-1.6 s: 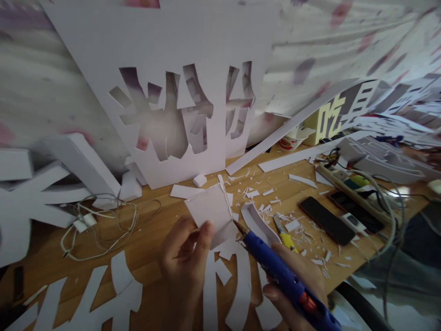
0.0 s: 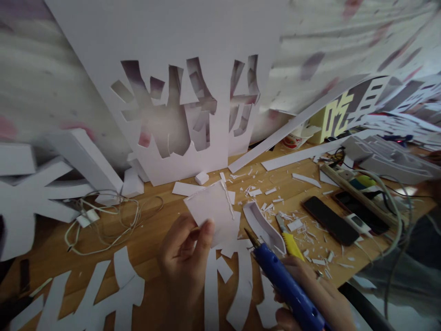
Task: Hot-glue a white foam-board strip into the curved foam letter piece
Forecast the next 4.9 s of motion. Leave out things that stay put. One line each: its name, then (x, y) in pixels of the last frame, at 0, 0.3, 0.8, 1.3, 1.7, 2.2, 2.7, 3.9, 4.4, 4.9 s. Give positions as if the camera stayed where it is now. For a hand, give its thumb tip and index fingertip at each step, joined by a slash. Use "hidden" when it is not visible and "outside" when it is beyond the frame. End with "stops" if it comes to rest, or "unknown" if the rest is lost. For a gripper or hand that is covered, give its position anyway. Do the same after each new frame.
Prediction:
blue hot glue gun: (286, 287) (287, 286) (289, 286) (288, 286) (286, 287) (287, 288) (289, 290) (337, 262) (327, 270) (313, 282)
short white foam-board strip: (212, 213) (212, 214) (218, 217) (216, 217) (210, 215) (206, 215) (203, 213) (233, 216) (257, 219) (257, 218)
left hand: (211, 220)/(214, 226) (212, 220)/(216, 223) (218, 223)/(222, 226) (215, 224)/(220, 227) (210, 226)/(213, 225) (206, 224)/(208, 229) (203, 223)/(202, 224) (232, 223)/(232, 234) (247, 234)/(252, 232) (247, 235)/(254, 232)

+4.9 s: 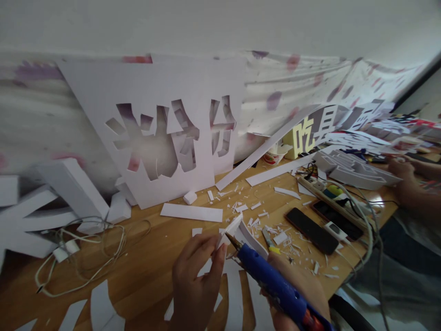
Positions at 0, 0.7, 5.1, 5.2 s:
blue hot glue gun: (274, 282) (283, 279) (284, 215) (284, 215)
short white foam-board strip: (230, 230) (231, 232) (237, 242) (235, 239)
left hand: (222, 247)/(227, 243) (222, 247)/(226, 245) (237, 237)/(224, 231) (235, 235)/(223, 231)
right hand: (281, 328)/(266, 287) (280, 316)/(273, 290) unknown

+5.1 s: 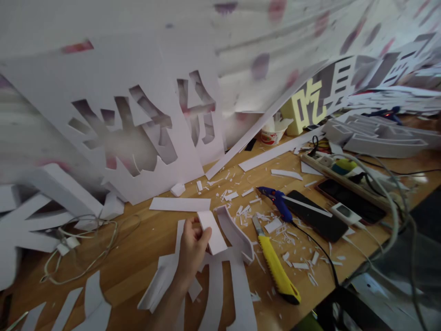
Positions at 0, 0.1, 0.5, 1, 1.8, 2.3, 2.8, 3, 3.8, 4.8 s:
short white foam-board strip: (212, 232) (211, 228) (214, 227) (218, 224) (220, 225) stops
left hand: (211, 226)/(200, 220) (211, 224)/(200, 220) (214, 225)/(204, 233) (217, 223)/(210, 227) (219, 223)/(213, 228) (220, 223)/(214, 229) (221, 225)/(214, 228) (222, 225)/(210, 217) (222, 222)/(215, 215) (223, 219)/(217, 213)

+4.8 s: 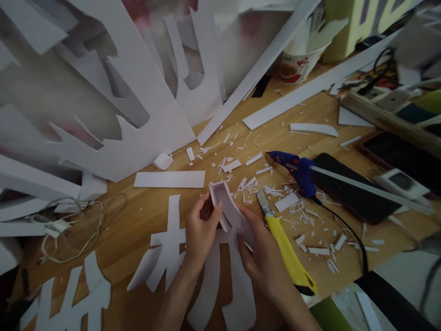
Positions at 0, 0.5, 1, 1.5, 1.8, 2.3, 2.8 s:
left hand: (221, 201)/(214, 191) (221, 201)/(215, 188) (219, 199)/(211, 188) (221, 200)/(211, 188) (222, 201)/(215, 188) (218, 205)/(213, 187) (223, 221)/(225, 212)

